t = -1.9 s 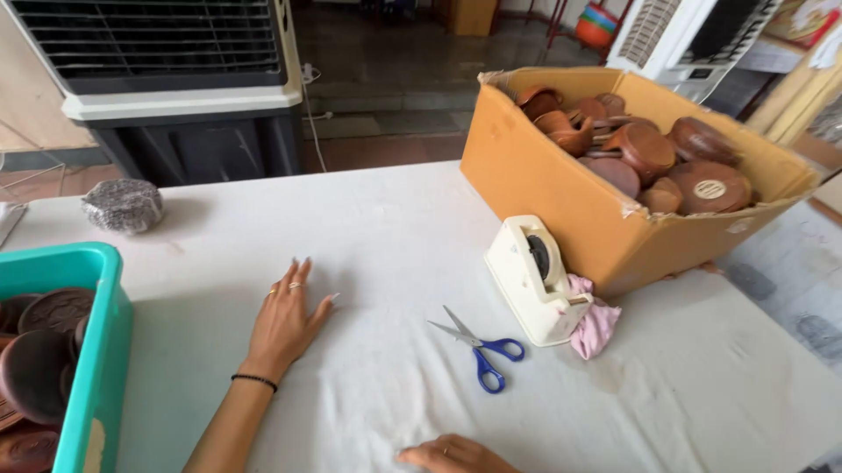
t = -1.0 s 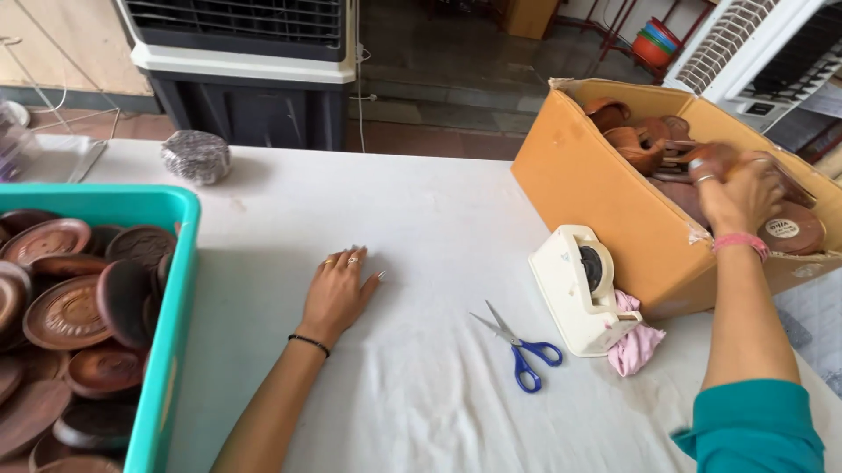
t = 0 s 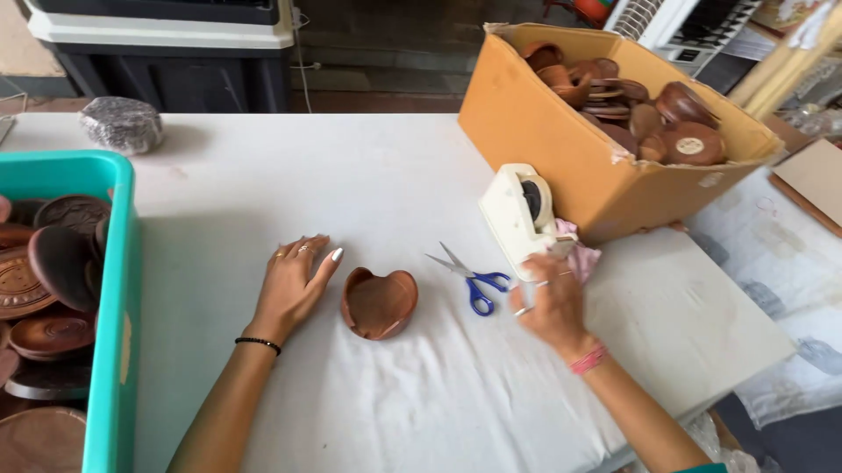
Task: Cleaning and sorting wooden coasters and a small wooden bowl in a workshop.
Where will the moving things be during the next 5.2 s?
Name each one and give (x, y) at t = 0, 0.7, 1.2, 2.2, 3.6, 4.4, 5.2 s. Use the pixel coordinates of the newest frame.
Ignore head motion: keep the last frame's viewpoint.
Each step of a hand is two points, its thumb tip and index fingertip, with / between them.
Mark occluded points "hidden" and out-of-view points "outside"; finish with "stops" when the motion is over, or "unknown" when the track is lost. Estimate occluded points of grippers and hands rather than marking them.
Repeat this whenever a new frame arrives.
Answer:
small wooden bowl: (379, 304) (378, 300) (373, 288) (383, 302) (386, 301) (387, 296) (335, 219)
pink cloth: (576, 256) (580, 261) (366, 312) (395, 302) (399, 317) (397, 308) (386, 194)
left hand: (335, 253)/(323, 242) (376, 352)/(351, 272) (372, 335)/(347, 268) (402, 355)/(363, 265) (395, 343)/(361, 270) (399, 340)/(359, 265) (359, 257)/(298, 192)
right hand: (517, 282)/(526, 262) (583, 264)/(599, 254) (395, 321)/(382, 304) (401, 325)/(394, 310) (404, 330)/(392, 316) (404, 311)/(394, 299) (398, 185)/(393, 184)

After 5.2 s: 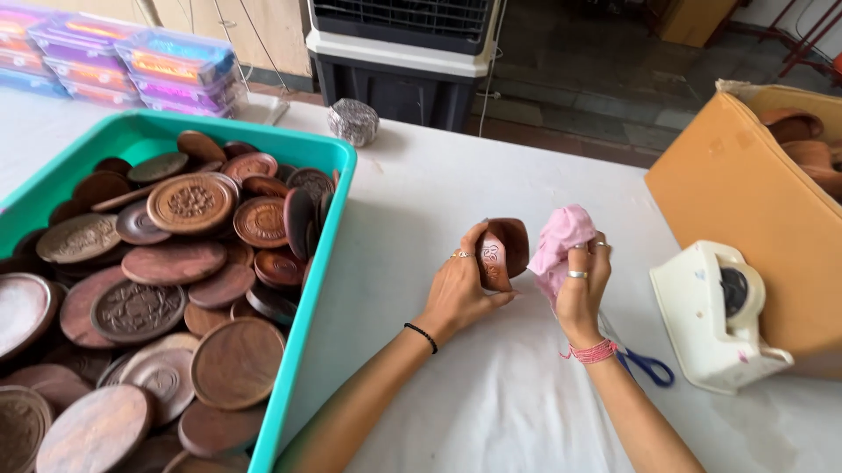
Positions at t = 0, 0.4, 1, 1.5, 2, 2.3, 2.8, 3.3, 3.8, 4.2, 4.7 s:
small wooden bowl: (501, 254) (503, 263) (494, 288) (464, 256) (479, 263) (522, 284) (488, 272) (476, 261) (475, 259) (493, 280) (505, 292)
pink cloth: (562, 244) (526, 236) (526, 262) (539, 258) (511, 276) (558, 262) (532, 260) (498, 276) (498, 269) (530, 270) (537, 281)
left hand: (514, 297)/(476, 220) (507, 297)/(495, 228) (512, 276)/(519, 262) (433, 240)/(460, 246) (472, 252)/(474, 236) (495, 272)/(499, 266) (452, 253)/(472, 260) (446, 248)/(473, 245) (432, 234)/(480, 247) (454, 246)/(478, 279) (472, 240)/(488, 285)
right hand: (577, 238)/(568, 234) (522, 251)/(540, 235) (518, 265)/(525, 258) (537, 257)/(549, 237) (511, 274)/(501, 276) (562, 239)/(545, 238) (532, 254)/(551, 231) (486, 291)/(501, 243) (479, 301)/(489, 256) (511, 281)/(517, 236) (526, 266)/(517, 246)

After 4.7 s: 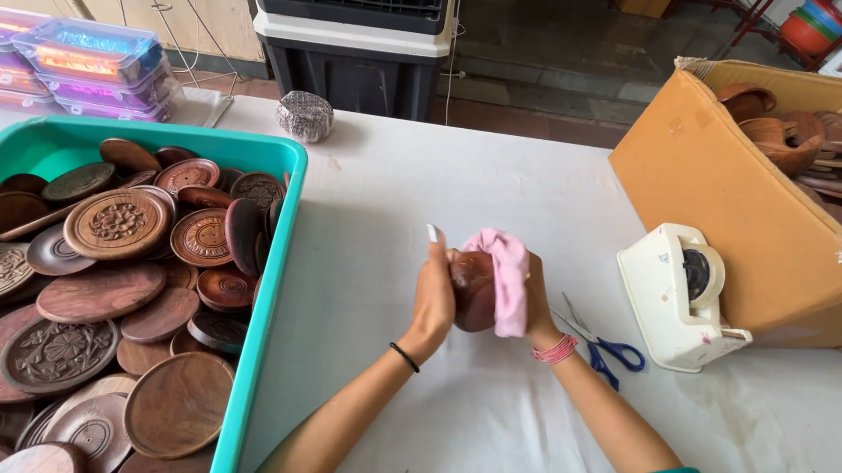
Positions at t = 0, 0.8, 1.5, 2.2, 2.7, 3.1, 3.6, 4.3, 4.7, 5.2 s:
small wooden bowl: (475, 289) (471, 275) (460, 264) (455, 267) (466, 268) (483, 292) (479, 274) (453, 276) (458, 278) (464, 280)
pink cloth: (507, 276) (537, 248) (490, 275) (504, 259) (489, 285) (513, 289) (519, 284) (468, 271) (466, 266) (471, 298)
left hand: (438, 237)/(457, 282) (411, 240)/(441, 270) (467, 260)/(472, 258) (438, 253)/(472, 252) (431, 250)/(460, 247) (456, 262)/(476, 285) (423, 256)/(451, 263) (434, 237)/(463, 239) (438, 245)/(464, 239) (444, 264)/(458, 239)
right hand: (494, 260)/(484, 240) (534, 245)/(550, 221) (501, 274)/(499, 234) (455, 289)/(453, 261) (473, 287)/(495, 231) (515, 256)/(485, 252) (494, 271)/(517, 230) (473, 270)/(484, 250) (481, 285)/(471, 268) (481, 290)/(478, 272)

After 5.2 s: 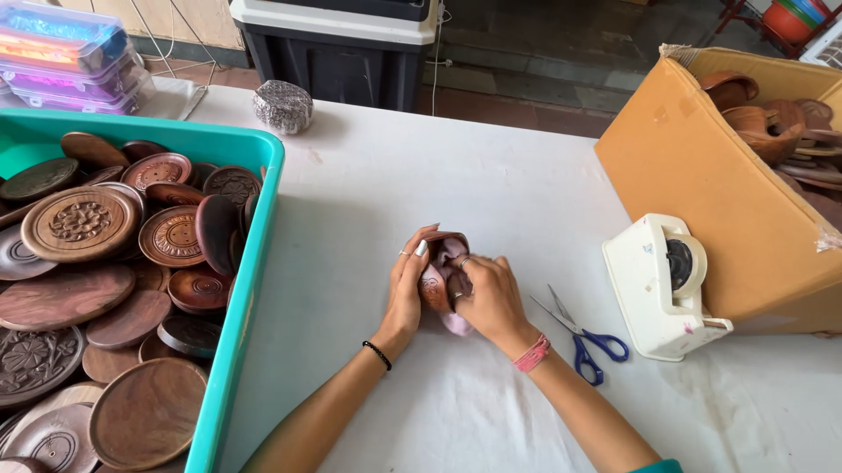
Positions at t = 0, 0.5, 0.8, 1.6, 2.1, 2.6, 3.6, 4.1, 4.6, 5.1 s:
small wooden bowl: (443, 271) (438, 270) (443, 293) (417, 265) (421, 250) (446, 273) (434, 240) (452, 267) (443, 253) (454, 270)
pink cloth: (450, 289) (508, 272) (451, 254) (456, 309) (416, 278) (457, 271) (445, 257) (463, 254) (482, 258) (485, 260)
left hand: (422, 254)/(437, 229) (409, 253)/(432, 238) (433, 266)/(447, 256) (388, 258)/(400, 234) (377, 265)/(391, 276) (412, 245)/(424, 229) (400, 241)/(435, 233) (436, 251)/(449, 254) (397, 237)/(427, 231) (421, 239)/(447, 254)
right hand: (460, 281)/(457, 262) (539, 219)/(525, 214) (449, 268)/(447, 237) (456, 297)/(437, 292) (417, 293)/(422, 272) (467, 257)/(454, 268) (451, 281)/(446, 257) (471, 254)/(468, 214) (496, 239)/(482, 213) (489, 252)/(490, 248)

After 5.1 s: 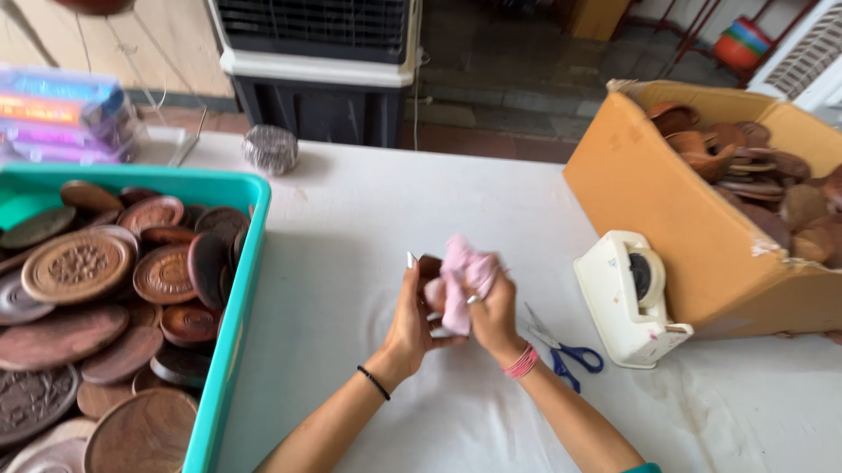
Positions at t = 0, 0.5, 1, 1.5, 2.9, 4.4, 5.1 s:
small wooden bowl: (437, 289) (443, 318) (448, 330) stops
pink cloth: (464, 279) (513, 314) (523, 356) (509, 367) (493, 371) stops
light brown coaster with carved flower: (76, 265) (76, 265) (76, 265) (76, 265) (76, 265) (52, 281) outside
small reddish wooden coaster: hidden hidden hidden hidden hidden (95, 280) (35, 313)
left hand: (405, 262)/(431, 276) (422, 296)/(429, 298) (422, 315)/(419, 305) (409, 289)/(376, 282) (105, 339)/(85, 315) (118, 316)/(120, 251) outside
right hand: (467, 271)/(469, 267) (519, 300)/(540, 284) (522, 350)/(528, 332) (504, 352)/(516, 332) (476, 371)/(485, 348) stops

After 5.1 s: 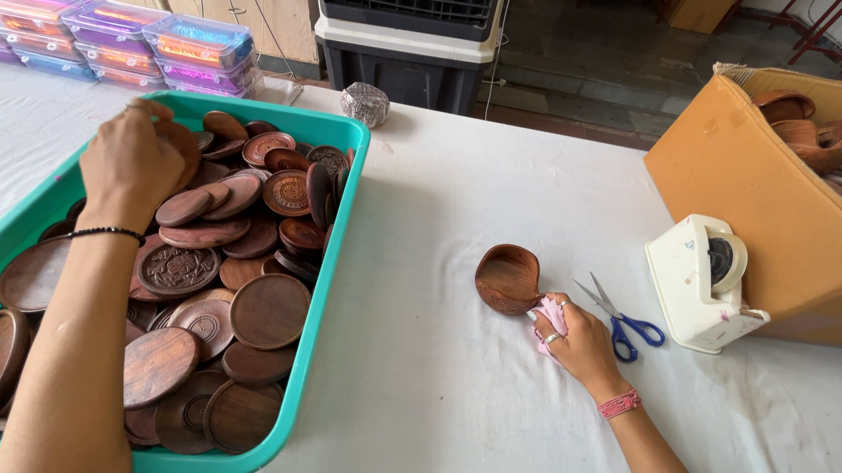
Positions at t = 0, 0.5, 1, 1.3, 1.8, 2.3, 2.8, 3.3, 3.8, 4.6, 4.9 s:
pink cloth: (549, 322) (549, 322) (549, 322) (549, 317) (544, 322) (548, 319) (543, 328) (546, 326) (547, 324) (557, 319) (535, 336)
light brown coaster with carved flower: (178, 151) (285, 230) stops
small plain brown coaster: (225, 126) (225, 126) (225, 126) (225, 126) (225, 126) (225, 126) (221, 128) (221, 124) (224, 139) (457, 316) (454, 331)
small reddish wooden coaster: (183, 208) (188, 190) (194, 173) (197, 161) (247, 191) stops
left hand: (152, 139)/(162, 116) (259, 178)/(256, 177) (212, 188)/(201, 179) (180, 141)/(179, 123) (221, 172)/(227, 175) (194, 148)/(180, 130) (215, 149)/(199, 124) (236, 152)/(205, 114) (217, 134)/(222, 121) (432, 316)/(451, 313) (436, 329)/(420, 330)
right hand: (535, 317)/(547, 297) (533, 318)/(544, 299) (533, 317)/(543, 298) (535, 314)/(544, 296) (533, 320)/(544, 300) (532, 319)/(545, 299) (531, 321)/(544, 300) (531, 321)/(544, 299) (531, 321)/(543, 299) (547, 309)/(557, 299) (519, 328)/(531, 319)

